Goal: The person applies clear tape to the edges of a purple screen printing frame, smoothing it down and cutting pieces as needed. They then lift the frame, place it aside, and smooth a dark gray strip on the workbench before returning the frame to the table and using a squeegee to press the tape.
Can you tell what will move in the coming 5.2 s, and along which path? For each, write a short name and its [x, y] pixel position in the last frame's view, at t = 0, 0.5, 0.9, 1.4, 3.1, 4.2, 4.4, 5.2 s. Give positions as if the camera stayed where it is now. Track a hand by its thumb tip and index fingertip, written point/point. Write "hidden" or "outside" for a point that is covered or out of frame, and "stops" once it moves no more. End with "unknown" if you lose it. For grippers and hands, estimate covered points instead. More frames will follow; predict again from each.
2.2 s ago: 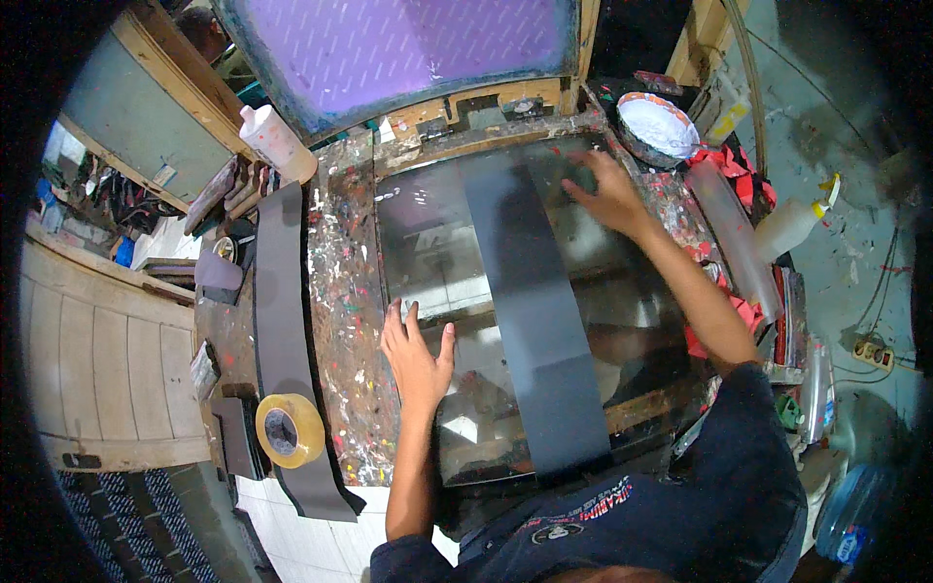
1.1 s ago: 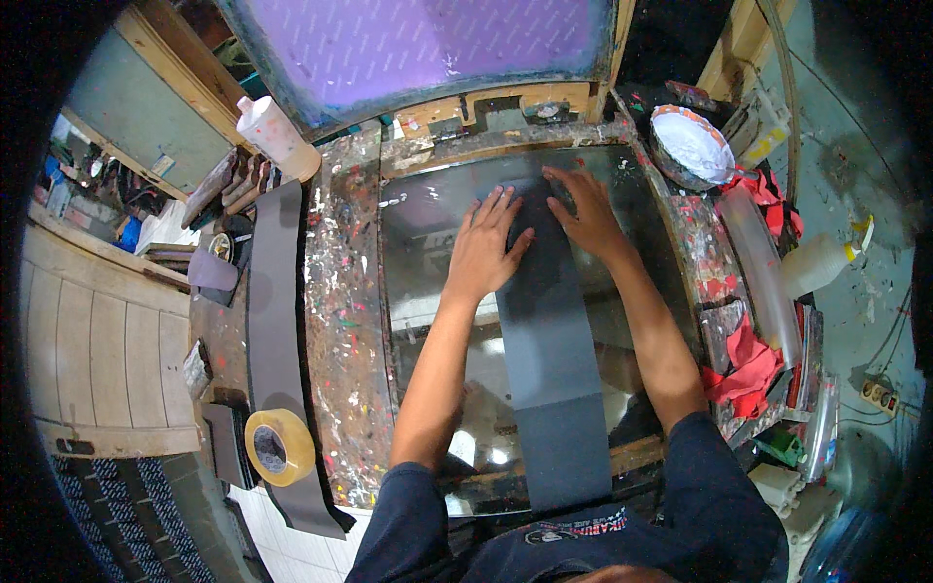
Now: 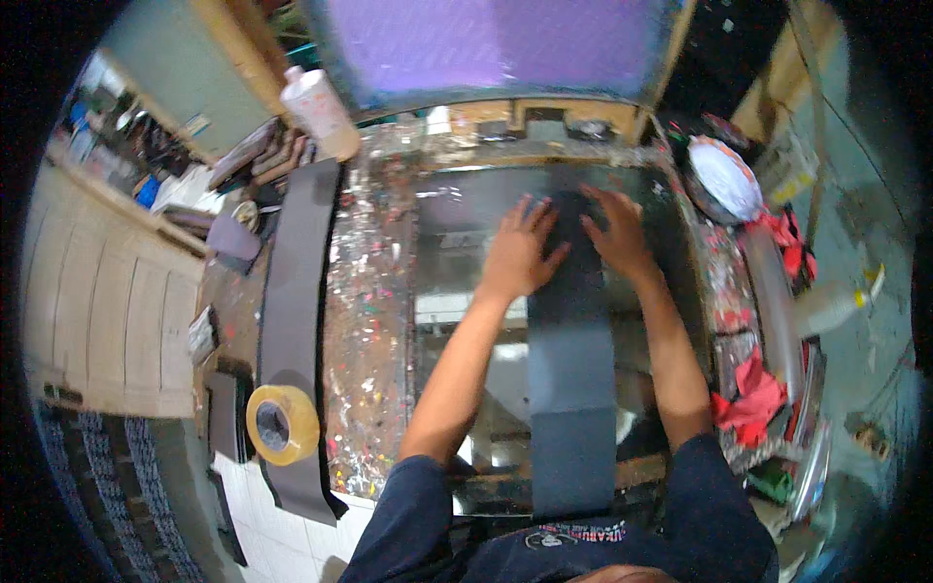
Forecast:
right hand: [588, 220]/[588, 187] [600, 215]/[606, 186] [599, 216]/[601, 186] [593, 213]/[594, 183] [544, 204]/[529, 190] [585, 191]/[581, 175] [597, 217]/[602, 193] [592, 214]/[596, 194]

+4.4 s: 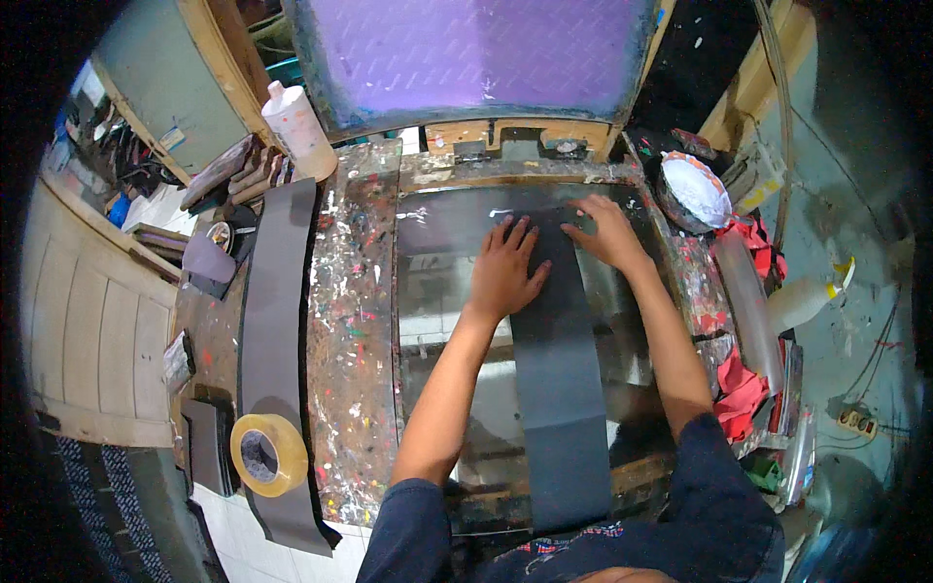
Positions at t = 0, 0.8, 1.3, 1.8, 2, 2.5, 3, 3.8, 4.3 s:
right hand: [568, 229]/[572, 205] [563, 226]/[565, 206] [564, 226]/[569, 206] [555, 214]/[549, 193] [513, 219]/[506, 204] [507, 222]/[499, 210] [573, 221]/[577, 198] [566, 230]/[568, 208] [567, 224]/[562, 199]

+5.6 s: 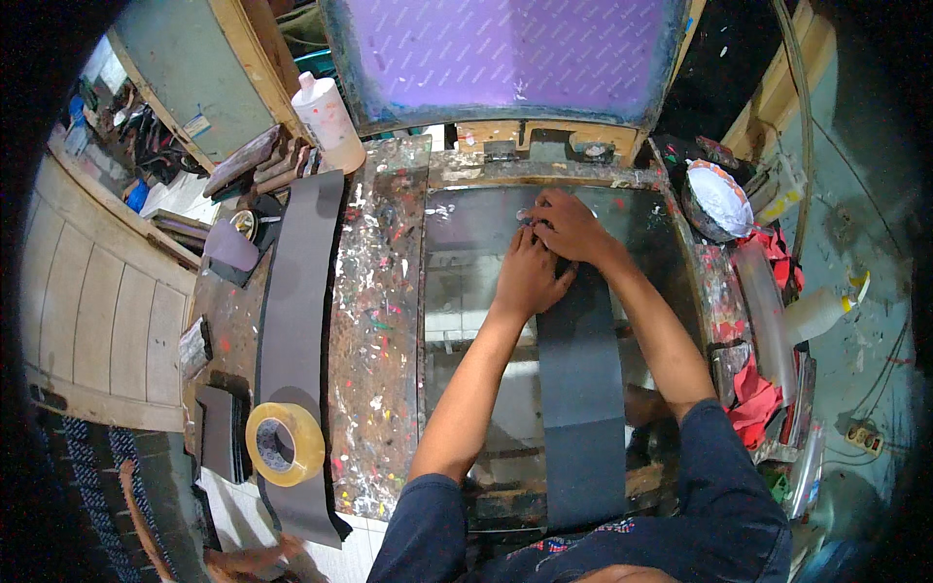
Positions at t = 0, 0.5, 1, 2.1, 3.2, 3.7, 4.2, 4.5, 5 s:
right hand: [534, 227]/[526, 214] [541, 221]/[540, 199] [682, 216]/[705, 196] [663, 273]/[676, 255] [610, 402]/[624, 378] [611, 400]/[624, 377] [610, 402]/[624, 378] [617, 400]/[628, 380] [539, 419]/[545, 387]

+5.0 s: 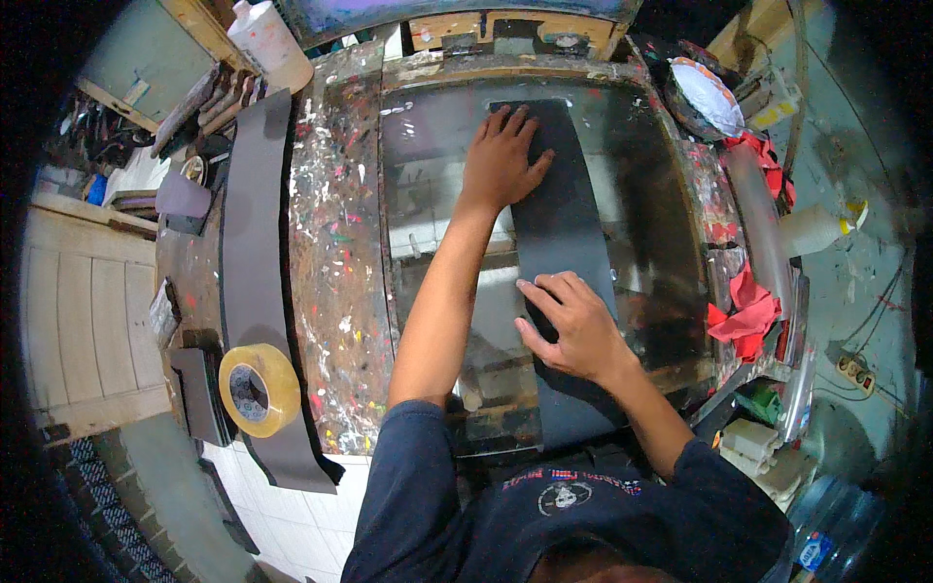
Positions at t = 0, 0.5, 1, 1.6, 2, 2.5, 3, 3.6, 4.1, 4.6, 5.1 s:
right hand: [524, 325]/[527, 288] [523, 323]/[527, 289] [523, 330]/[528, 294] [591, 243]/[599, 206] [684, 116]/[705, 101] [677, 112]/[698, 105] [677, 111]/[697, 103] [677, 115]/[690, 99] [555, 117]/[561, 93] stops

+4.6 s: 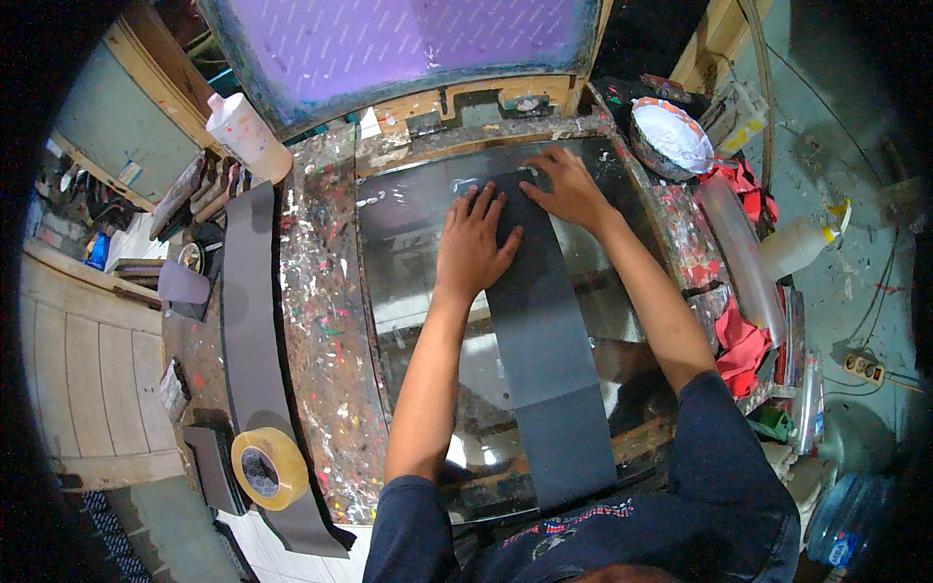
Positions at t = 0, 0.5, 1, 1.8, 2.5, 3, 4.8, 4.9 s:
right hand: [524, 186]/[529, 162] [523, 189]/[528, 162] [527, 187]/[534, 159] [475, 191]/[468, 178] [471, 191]/[464, 183] [473, 192]/[463, 180] [511, 410]/[511, 371] [510, 410]/[511, 370]

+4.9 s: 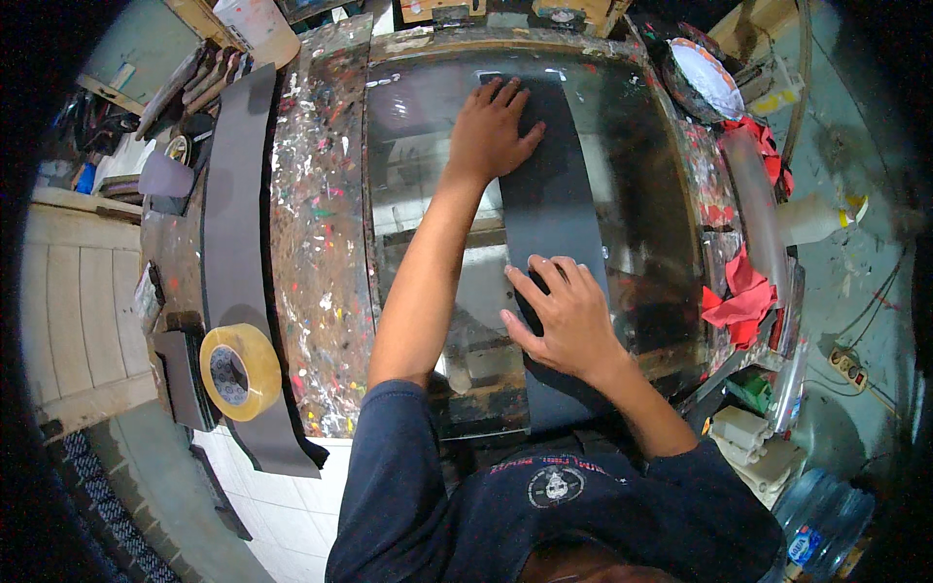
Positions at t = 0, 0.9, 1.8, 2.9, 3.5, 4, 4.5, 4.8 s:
right hand: [511, 314]/[516, 270] [676, 109]/[698, 86] [668, 101]/[671, 80] [521, 310]/[515, 269] [516, 300]/[516, 259] [620, 337]/[633, 303] [705, 369]/[721, 360] [702, 363]/[715, 357]

